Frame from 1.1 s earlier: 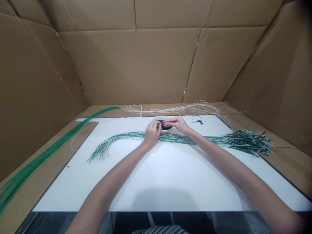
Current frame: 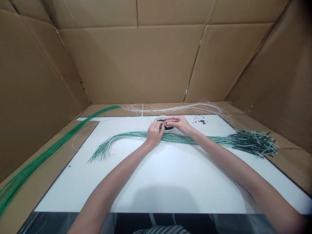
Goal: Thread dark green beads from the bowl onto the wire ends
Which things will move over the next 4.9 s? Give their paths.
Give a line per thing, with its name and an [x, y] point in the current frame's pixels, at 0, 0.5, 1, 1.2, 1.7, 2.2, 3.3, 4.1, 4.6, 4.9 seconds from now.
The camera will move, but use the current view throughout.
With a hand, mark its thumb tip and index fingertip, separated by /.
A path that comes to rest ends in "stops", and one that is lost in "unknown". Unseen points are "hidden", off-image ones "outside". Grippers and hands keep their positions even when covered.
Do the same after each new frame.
right hand: [168, 124]/[165, 120] [168, 125]/[165, 120] [167, 125]/[165, 123] [168, 125]/[165, 123] [167, 126]/[165, 123] [167, 125]/[165, 123] [168, 126]/[167, 126] unknown

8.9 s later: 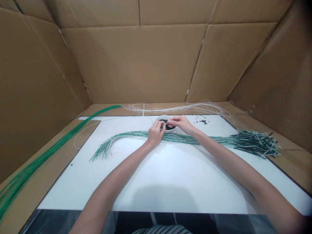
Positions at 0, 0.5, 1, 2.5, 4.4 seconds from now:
thin green and white wire pair: [166, 123] [166, 123] [166, 123] [166, 124] [149, 92]
right hand: [169, 122]/[167, 123] [169, 122]/[168, 123] [169, 122]/[168, 123] [169, 124]/[168, 125] [185, 85]/[182, 88]

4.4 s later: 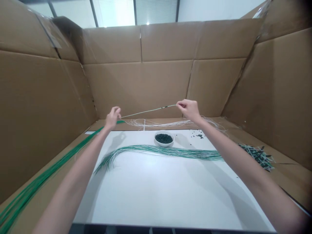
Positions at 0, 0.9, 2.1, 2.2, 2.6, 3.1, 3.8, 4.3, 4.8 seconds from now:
thin green and white wire pair: [149, 111] [153, 127] [155, 133] [152, 134] [153, 140] [153, 141] stops
right hand: [178, 105]/[176, 107] [161, 129]/[158, 130] [161, 136]/[159, 133] [163, 141]/[159, 135] [163, 141]/[160, 142] [164, 136]/[161, 137] [164, 140]/[162, 137] stops

